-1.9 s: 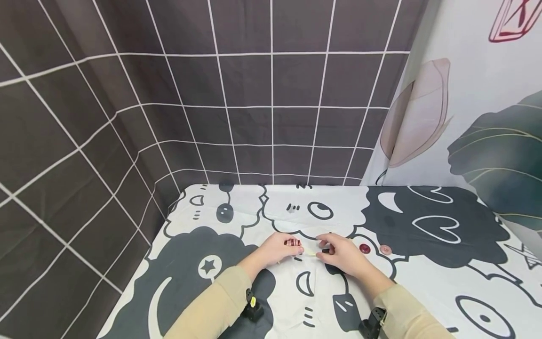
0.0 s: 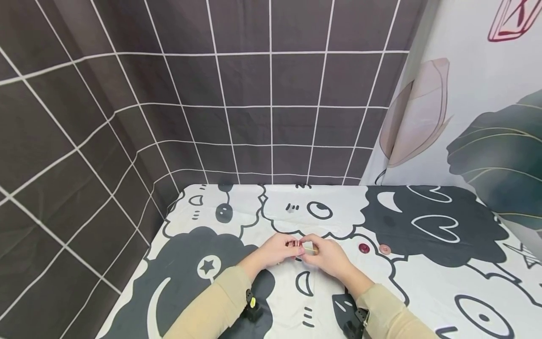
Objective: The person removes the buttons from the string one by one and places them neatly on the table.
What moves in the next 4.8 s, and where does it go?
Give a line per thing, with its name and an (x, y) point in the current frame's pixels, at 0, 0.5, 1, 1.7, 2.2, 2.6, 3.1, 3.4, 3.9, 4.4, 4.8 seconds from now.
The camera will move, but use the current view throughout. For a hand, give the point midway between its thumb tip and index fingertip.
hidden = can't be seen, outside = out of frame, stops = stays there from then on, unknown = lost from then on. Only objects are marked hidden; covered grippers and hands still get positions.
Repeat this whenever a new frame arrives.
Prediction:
bright red button: (301, 244) (308, 246) (316, 246) (327, 244) (334, 245) (341, 245) (345, 245) (352, 245) (361, 246) (371, 246) (377, 247)
right hand: (304, 250) (310, 248) (318, 248) (328, 248) (336, 248) (344, 247) (349, 248) (355, 249) (365, 249) (375, 248) (380, 249)

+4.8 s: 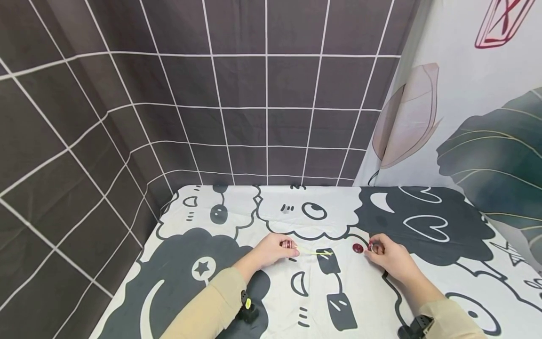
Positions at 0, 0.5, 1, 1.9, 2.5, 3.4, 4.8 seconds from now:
bright red button: (370, 247) (375, 247) (381, 247) (397, 248) stops
right hand: (373, 249) (380, 249) (385, 249) (403, 251) stops

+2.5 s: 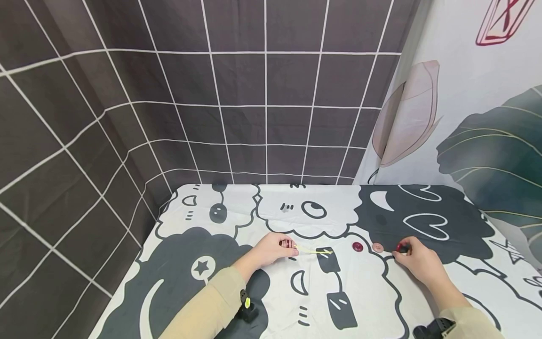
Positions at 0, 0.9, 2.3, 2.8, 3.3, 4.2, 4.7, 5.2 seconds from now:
right hand: (406, 252) (406, 253) (405, 252) (384, 243) (368, 245) (338, 245) (320, 250) (310, 251)

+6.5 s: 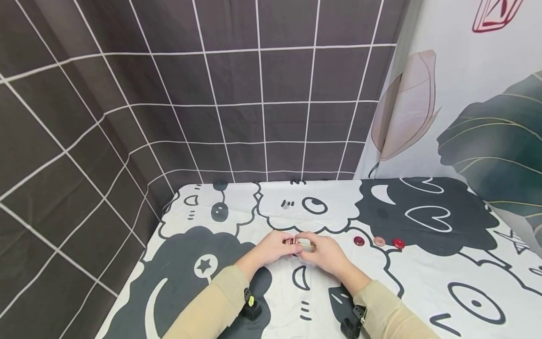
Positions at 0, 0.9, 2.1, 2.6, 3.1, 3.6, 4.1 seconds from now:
dusty pink button: (296, 241) (301, 241) (311, 243) (319, 243) (327, 243) (332, 241) (340, 240)
right hand: (301, 246) (304, 245) (314, 246) (323, 246) (331, 245) (336, 243) (344, 243)

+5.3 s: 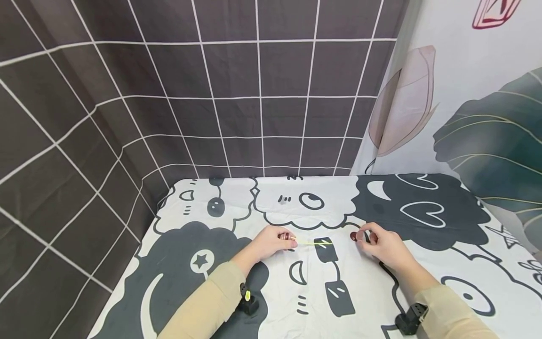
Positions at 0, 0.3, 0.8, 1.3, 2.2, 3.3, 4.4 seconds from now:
dusty pink button: (359, 235) (361, 236) (369, 236) (375, 236) (391, 237) (409, 241) (414, 243)
right hand: (365, 239) (368, 239) (376, 238) (383, 238) (398, 241) (416, 244) (422, 245)

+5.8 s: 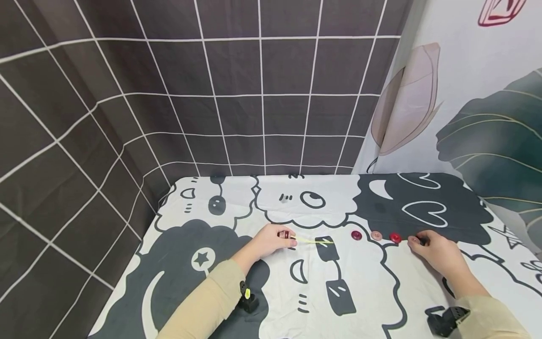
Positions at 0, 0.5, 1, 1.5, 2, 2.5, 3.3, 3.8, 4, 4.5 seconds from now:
right hand: (422, 242) (406, 235) (377, 235) (350, 237) (330, 237) (316, 239) (305, 240) (298, 238) stops

